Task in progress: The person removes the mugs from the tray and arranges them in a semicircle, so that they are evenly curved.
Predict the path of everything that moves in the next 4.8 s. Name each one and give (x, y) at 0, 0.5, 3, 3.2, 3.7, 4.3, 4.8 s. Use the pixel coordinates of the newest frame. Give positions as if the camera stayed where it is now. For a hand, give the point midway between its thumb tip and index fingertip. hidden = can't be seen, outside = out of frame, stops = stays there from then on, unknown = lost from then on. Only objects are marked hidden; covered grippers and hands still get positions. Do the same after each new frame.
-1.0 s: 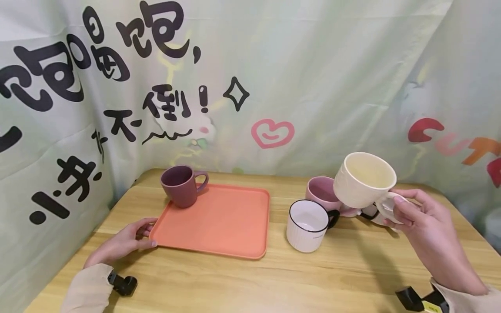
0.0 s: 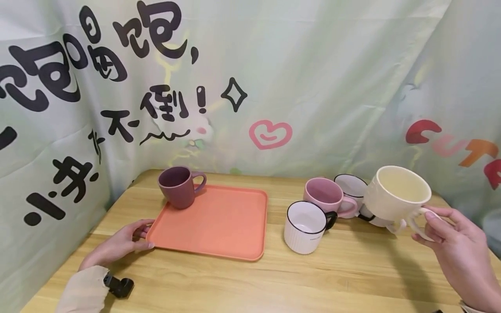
cream mug with ring handle: (397, 194) (420, 204) (423, 223) (423, 229) stops
right hand: (431, 213) (462, 226) (452, 243) (463, 229) (431, 190) (383, 171) (340, 163)

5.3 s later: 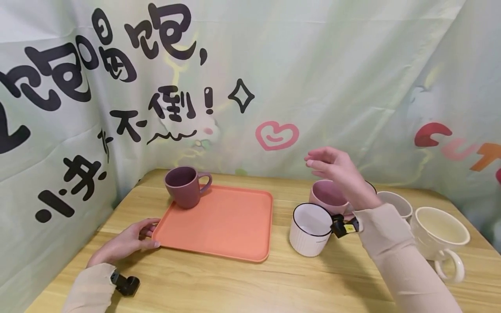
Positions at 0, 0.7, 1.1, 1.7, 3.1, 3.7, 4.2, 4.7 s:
dark purple mug: (183, 188) (183, 188) (183, 188) (183, 188) (183, 188) (185, 188) (192, 188) (202, 185)
right hand: (311, 158) (274, 152) (256, 155) (235, 167) (212, 176) (208, 181) (208, 183) (220, 182)

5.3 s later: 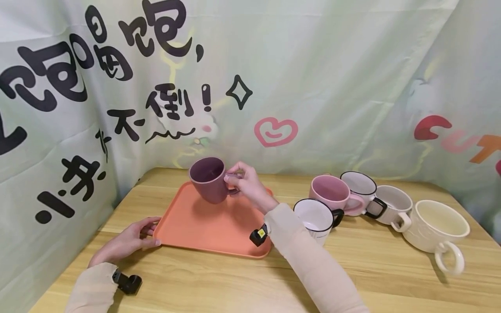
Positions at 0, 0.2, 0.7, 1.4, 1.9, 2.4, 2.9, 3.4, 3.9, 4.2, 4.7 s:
dark purple mug: (209, 180) (213, 178) (228, 175) (255, 171) (272, 169) (288, 170) (310, 173) (331, 181) (357, 188) (378, 197) hidden
right hand: (229, 177) (234, 176) (250, 174) (279, 172) (298, 171) (316, 173) (338, 177) (363, 188) (395, 199) (417, 211) unknown

